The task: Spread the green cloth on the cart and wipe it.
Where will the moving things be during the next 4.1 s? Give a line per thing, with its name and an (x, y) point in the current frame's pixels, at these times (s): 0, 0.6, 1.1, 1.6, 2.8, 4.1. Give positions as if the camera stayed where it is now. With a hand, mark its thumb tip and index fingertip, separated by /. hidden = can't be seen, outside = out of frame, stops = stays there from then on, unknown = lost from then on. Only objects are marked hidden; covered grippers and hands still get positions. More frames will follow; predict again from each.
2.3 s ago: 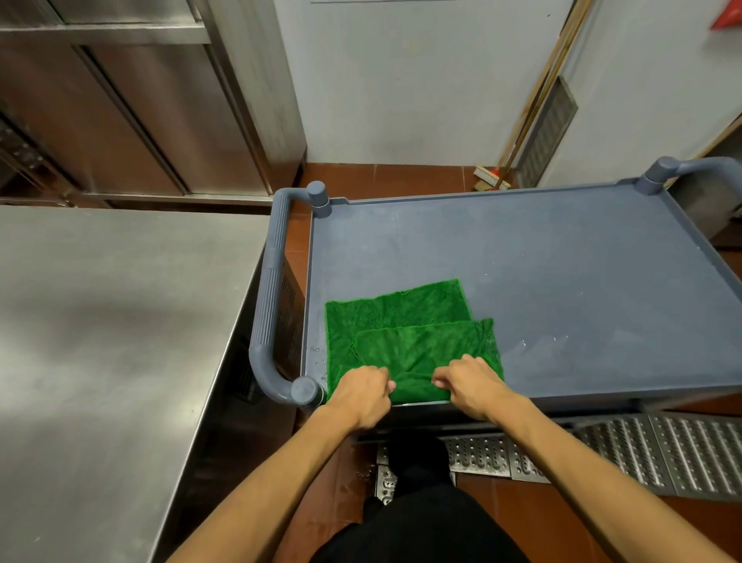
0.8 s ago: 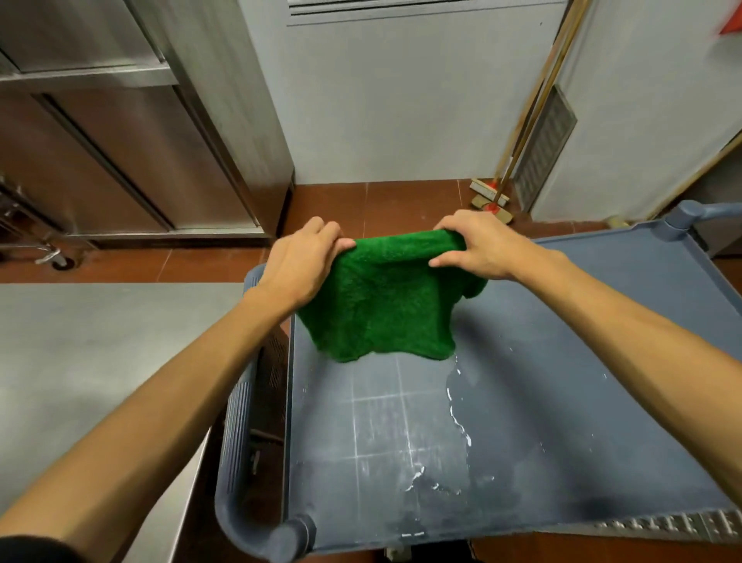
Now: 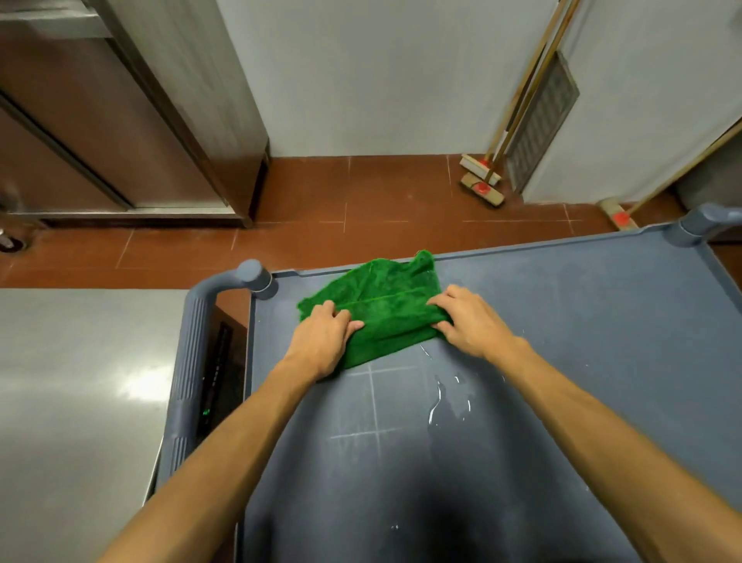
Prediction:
green cloth: (379, 306) (380, 318) (387, 376) (399, 448) (414, 546) (423, 549)
left hand: (358, 321)/(339, 327) (362, 335)/(342, 356) (370, 401)/(348, 421) (383, 479)/(356, 518) outside outside/(351, 545)
right hand: (437, 323)/(430, 303) (440, 343)/(430, 324) (453, 408)/(442, 385) (471, 479)/(455, 450) outside outside/(511, 553)

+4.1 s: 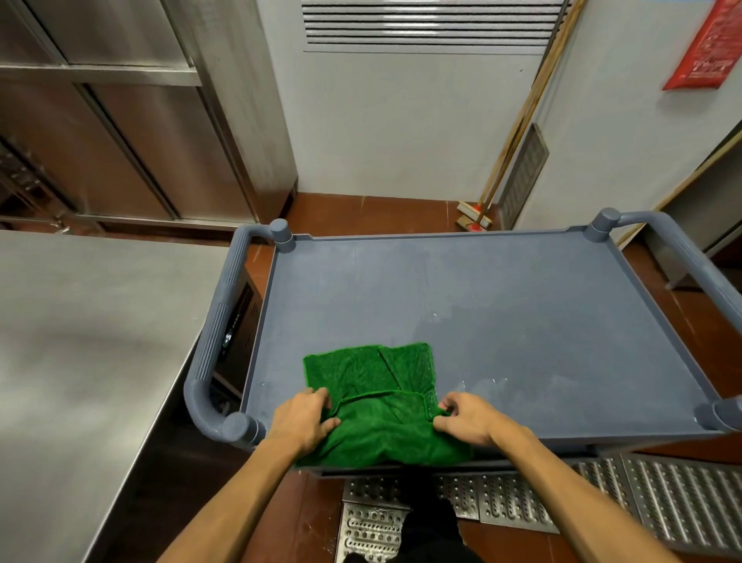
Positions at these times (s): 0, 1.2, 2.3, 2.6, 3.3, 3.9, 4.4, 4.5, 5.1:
green cloth: (377, 406) (439, 238) (426, 271) (427, 281) (433, 349) (440, 399) (439, 429) (438, 431) (449, 406)
left hand: (339, 416)/(325, 404) (377, 210)/(371, 221) (397, 291)/(388, 294) (395, 305)/(387, 310) (390, 377)/(379, 379) (390, 427)/(378, 428) (380, 452)/(363, 459) (373, 448)/(356, 457) (361, 391)/(352, 372)
right hand: (434, 424)/(441, 418) (511, 158)/(508, 190) (472, 304)/(476, 309) (479, 316)/(482, 322) (496, 386)/(499, 390) (516, 429)/(524, 440) (523, 423)/(525, 430) (522, 413)/(523, 421) (534, 320)/(528, 328)

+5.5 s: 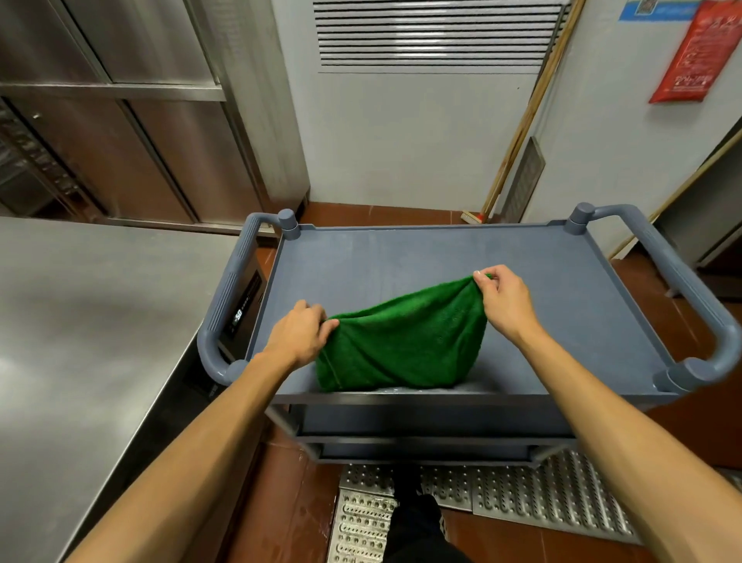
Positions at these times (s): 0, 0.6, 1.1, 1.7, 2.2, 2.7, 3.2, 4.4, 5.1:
green cloth: (408, 341) (397, 303) (383, 272) (385, 294) (383, 299) (383, 312) (383, 327) (389, 375) (399, 351)
left hand: (336, 319)/(321, 330) (334, 267)/(320, 273) (324, 213)/(319, 217) (351, 252)/(355, 244) (366, 264)/(363, 248) (362, 287)/(364, 278) (359, 316)/(363, 311) (362, 368)/(374, 360) (376, 339)/(363, 335)
right hand: (479, 271)/(478, 279) (453, 232)/(452, 238) (435, 199)/(434, 205) (406, 247)/(399, 239) (402, 257)/(399, 244) (404, 281)/(398, 272) (403, 316)/(400, 306) (433, 381)/(411, 364) (456, 315)/(442, 306)

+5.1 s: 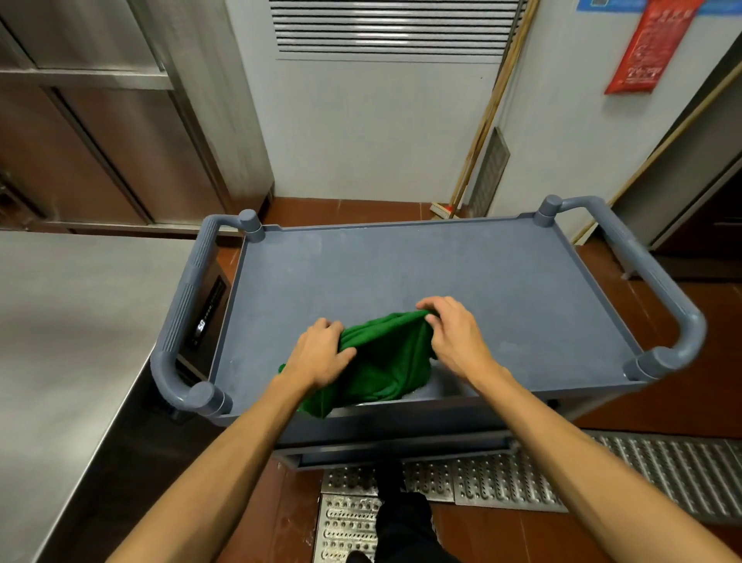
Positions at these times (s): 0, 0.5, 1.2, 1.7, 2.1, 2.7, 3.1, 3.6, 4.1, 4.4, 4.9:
green cloth: (377, 360) (378, 329) (388, 324) (414, 299) (429, 311) (436, 269) (455, 201) (469, 198) (457, 244) (458, 246) (460, 266)
left hand: (352, 348)/(338, 344) (387, 279)/(379, 282) (391, 319)/(383, 287) (395, 295)/(371, 295) (375, 334)/(360, 318) (348, 245)/(338, 253) (380, 170)/(357, 175) (396, 185)/(376, 185) (392, 274)/(380, 277) (398, 284)/(385, 294) (404, 315)/(390, 327)
right hand: (434, 319)/(420, 310) (445, 284)/(432, 259) (453, 239)/(438, 234) (521, 237)/(523, 229) (527, 266)/(527, 270) (548, 222)/(533, 203) (557, 157)/(554, 138) (558, 193)/(567, 183) (540, 279)/(538, 277) (538, 289)/(536, 285) (541, 317)/(542, 312)

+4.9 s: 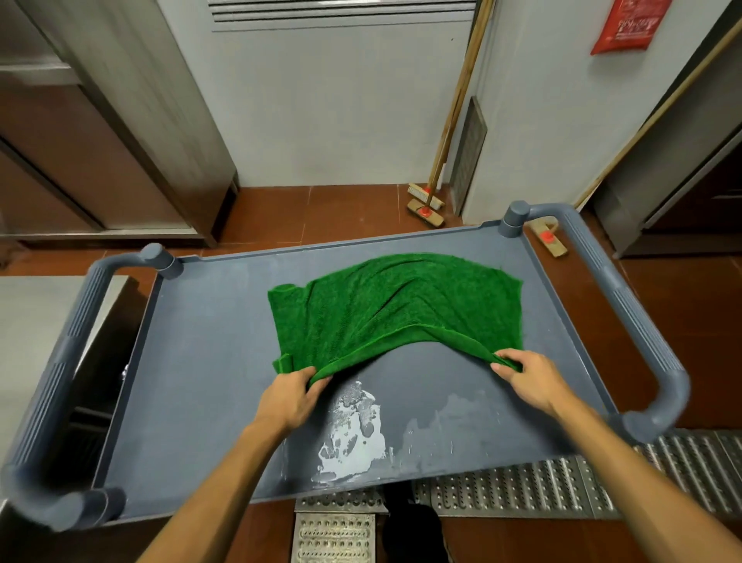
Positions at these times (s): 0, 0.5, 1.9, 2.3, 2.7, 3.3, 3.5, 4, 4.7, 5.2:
green cloth: (397, 309) (402, 361) (388, 505) (376, 540) (362, 560) (323, 501) (321, 445) (345, 323) (397, 295) (392, 310)
left hand: (329, 376)/(310, 395) (319, 430)/(297, 455) (248, 562)/outside outside outside (156, 475)/(122, 525) (158, 411)/(153, 445) (225, 279)/(236, 317) (346, 269)/(333, 291) (360, 329)/(354, 294)
right hand: (493, 368)/(496, 356) (505, 424)/(508, 408) (555, 524)/(550, 520) (571, 526)/(564, 520) (581, 483)/(575, 477) (513, 361)/(507, 355) (489, 315)/(482, 305) (475, 221)/(471, 214) (506, 253)/(513, 249) (460, 309)/(460, 286)

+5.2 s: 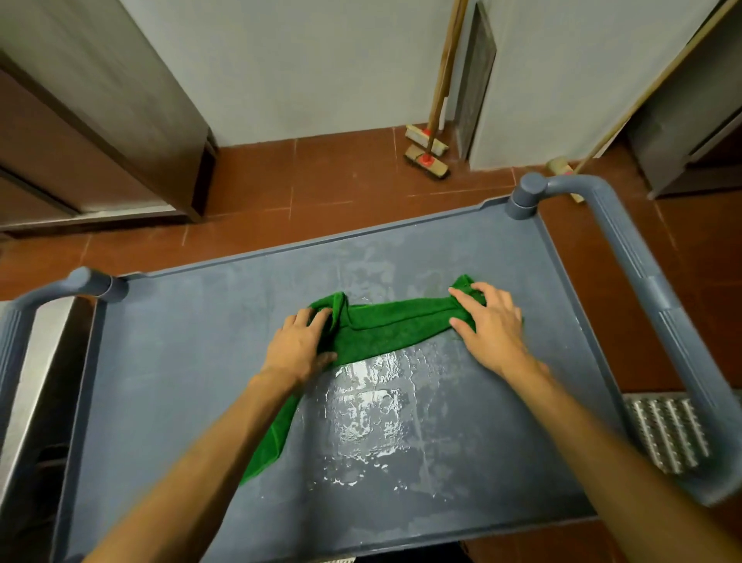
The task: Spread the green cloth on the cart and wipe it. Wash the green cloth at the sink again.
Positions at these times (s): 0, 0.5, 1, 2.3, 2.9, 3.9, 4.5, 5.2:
green cloth: (371, 329) (373, 342) (370, 389) (372, 496) (375, 513) (405, 489) outside outside
left hand: (333, 356)/(325, 309) (334, 373)/(333, 343) (339, 426)/(345, 389) (335, 542)/(347, 498) (333, 548)/(324, 495) (377, 492)/(392, 494) outside unknown
right hand: (453, 322)/(454, 291) (466, 342)/(442, 333) (465, 383)/(447, 380) (469, 492)/(447, 475) (479, 521)/(473, 496) (419, 498)/(401, 434) outside outside

